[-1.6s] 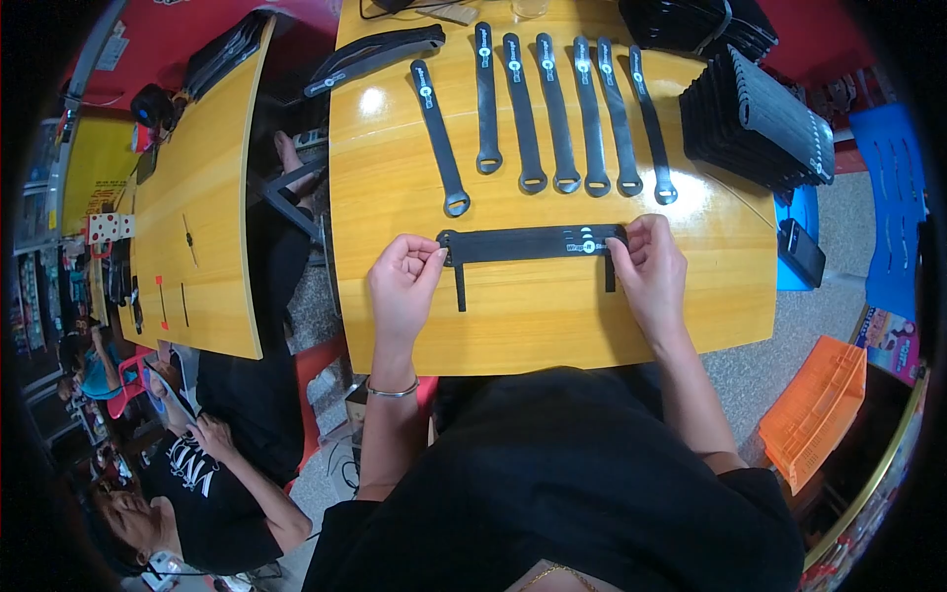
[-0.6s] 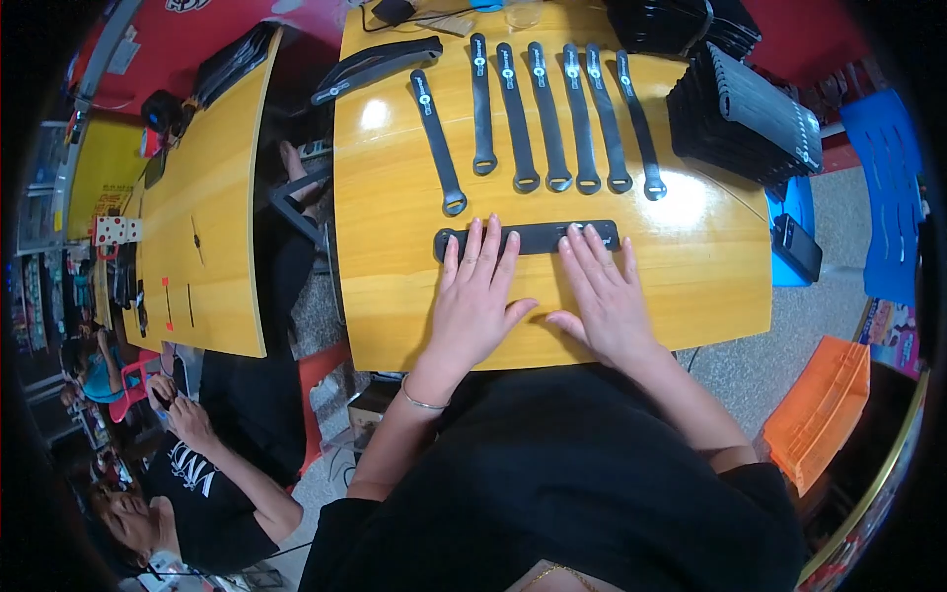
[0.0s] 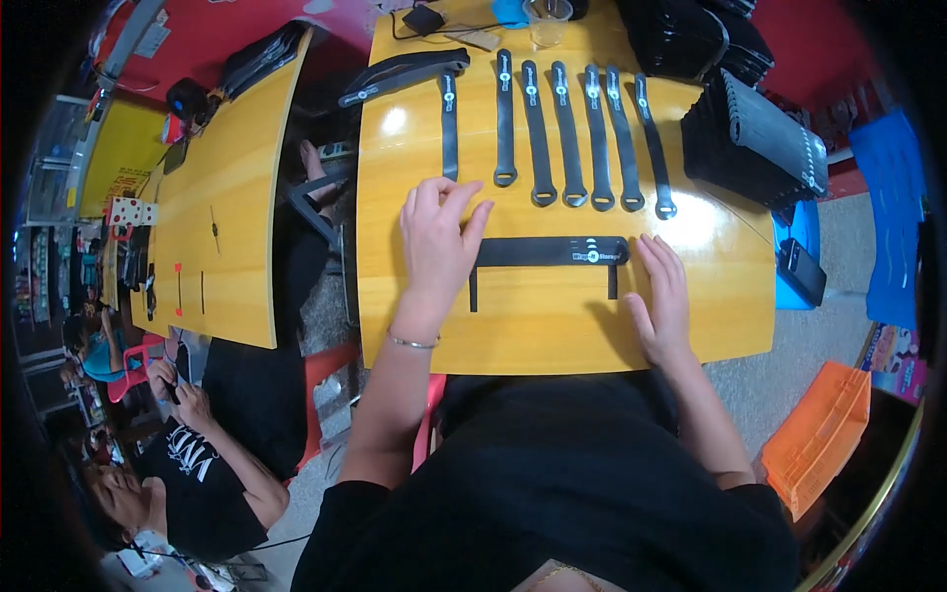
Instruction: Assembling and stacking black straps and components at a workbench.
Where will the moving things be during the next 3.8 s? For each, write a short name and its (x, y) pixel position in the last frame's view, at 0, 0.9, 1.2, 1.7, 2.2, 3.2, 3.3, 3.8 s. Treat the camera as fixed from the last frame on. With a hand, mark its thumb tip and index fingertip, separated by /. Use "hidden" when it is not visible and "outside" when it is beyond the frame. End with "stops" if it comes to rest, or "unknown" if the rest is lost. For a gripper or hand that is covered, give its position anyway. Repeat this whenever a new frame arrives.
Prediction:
black strap with logo: (450, 141) (388, 222) (553, 327) (552, 291) (543, 271) stops
left hand: (489, 207)/(474, 189) (402, 273)/(397, 262) (478, 323)/(488, 312) (469, 290)/(474, 274) (461, 265)/(461, 254) stops
right hand: (630, 291)/(645, 241) (602, 310)/(603, 269) (572, 327)/(569, 302) (617, 289)/(615, 278) (631, 270)/(630, 259) (625, 265)/(634, 256) stops

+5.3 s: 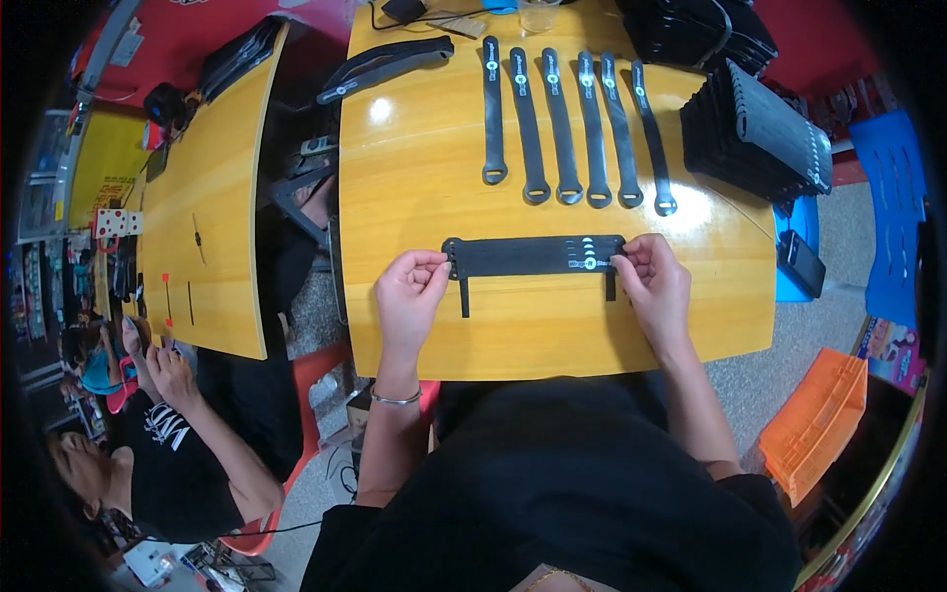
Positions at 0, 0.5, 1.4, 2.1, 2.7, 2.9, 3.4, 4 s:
black strap with logo: (493, 111) (493, 111) (493, 111) (493, 111) (433, 159) (381, 175) (409, 234) (543, 303)
left hand: (449, 262)/(448, 255) (448, 264)/(444, 255) (463, 272)/(447, 251) (525, 232)/(512, 185) (413, 215)/(397, 218) (370, 228)/(350, 221) (372, 298)/(369, 286) (453, 305)/(459, 287)
right hand: (621, 255)/(633, 248) (618, 254)/(633, 244) (647, 258)/(652, 243) (618, 311)/(630, 252) (574, 283)/(579, 226) (573, 285)/(577, 235) (521, 344)/(502, 262) (623, 297)/(616, 282)

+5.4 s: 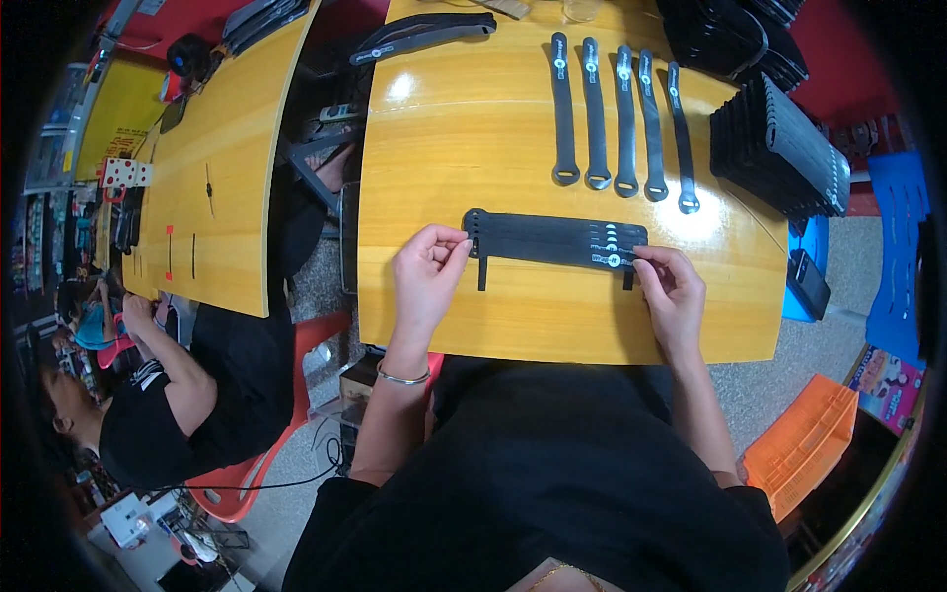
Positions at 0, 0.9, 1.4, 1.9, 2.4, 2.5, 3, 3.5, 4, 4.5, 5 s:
black strap with logo: (562, 110) (562, 110) (562, 110) (562, 110) (562, 110) (562, 110) (562, 110) (562, 110) (433, 156) (417, 184) (576, 298)
left hand: (471, 242)/(468, 237) (469, 241)/(467, 238) (468, 242)/(465, 239) (467, 241)/(464, 240) (467, 243)/(462, 241) (468, 243)/(461, 240) (566, 303)/(563, 238) (581, 199)/(570, 160) (394, 195)/(373, 168) (391, 247)/(389, 235) (489, 300)/(504, 286)
right hand: (642, 260)/(643, 248) (640, 256)/(653, 246) (636, 254)/(656, 254) (636, 254)/(652, 254) (637, 251)/(654, 252) (638, 252)/(653, 252) (607, 296)/(613, 261) (636, 256)/(642, 226) (619, 258)/(628, 230) (544, 315)/(535, 237) (635, 303)/(641, 285)

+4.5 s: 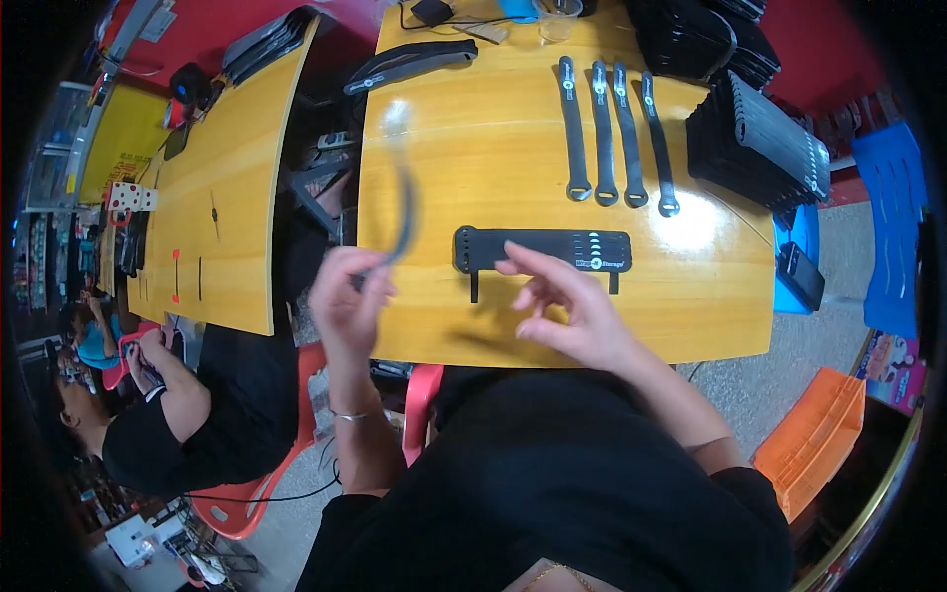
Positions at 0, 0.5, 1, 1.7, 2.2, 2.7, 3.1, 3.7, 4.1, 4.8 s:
black strap with logo: (407, 207) (560, 303) (542, 275) stops
left hand: (387, 266)/(384, 255) (480, 312)/(493, 298) (462, 271)/(464, 262) (462, 265)/(458, 260) stops
right hand: (530, 321)/(517, 249) (618, 305)/(623, 288) (631, 276)/(625, 259) (629, 267)/(631, 256) (627, 265)/(634, 254) stops

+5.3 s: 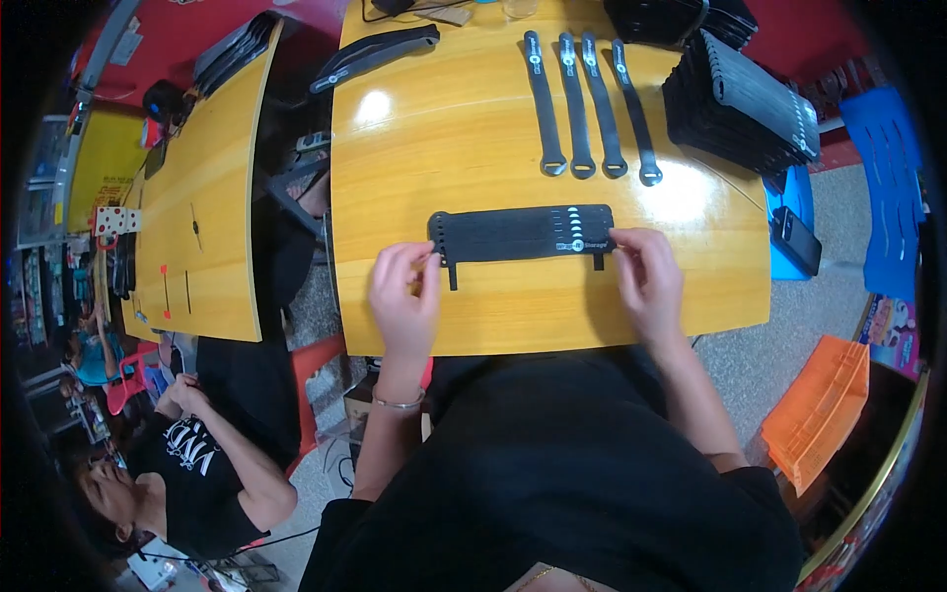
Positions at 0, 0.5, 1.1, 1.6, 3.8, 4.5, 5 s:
black strap with logo: (543, 104) (543, 104) (510, 96) (479, 132) (523, 256) stops
left hand: (440, 257)/(433, 244) (526, 292)/(522, 244) (461, 235)/(446, 207) (465, 223)/(445, 191) (444, 259)/(439, 255) stops
right hand: (619, 254)/(624, 229) (609, 252)/(607, 228) (528, 130)/(537, 97) (472, 184)/(469, 170) (617, 250)/(628, 241) (616, 248)/(629, 241) unknown

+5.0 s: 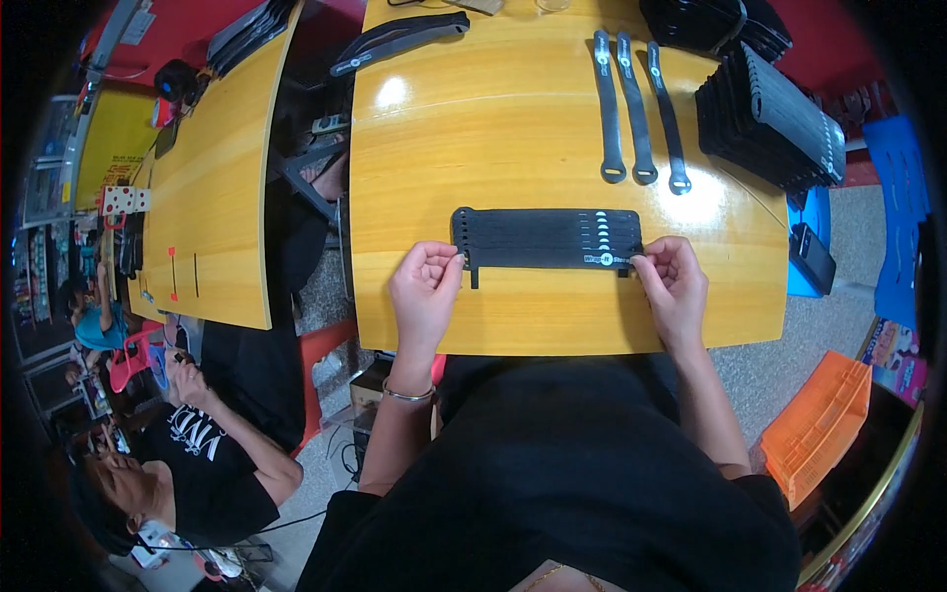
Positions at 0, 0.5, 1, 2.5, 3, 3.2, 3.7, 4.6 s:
black strap with logo: (608, 107) (608, 107) (608, 107) (608, 107) (567, 104) (551, 128) (589, 321) (545, 270)
left hand: (463, 255)/(458, 250) (463, 257)/(457, 252) (462, 258)/(457, 251) (553, 308)/(549, 247) (555, 301)/(541, 238) (538, 270)/(495, 209) (515, 316)/(520, 287) (463, 262)/(457, 257)

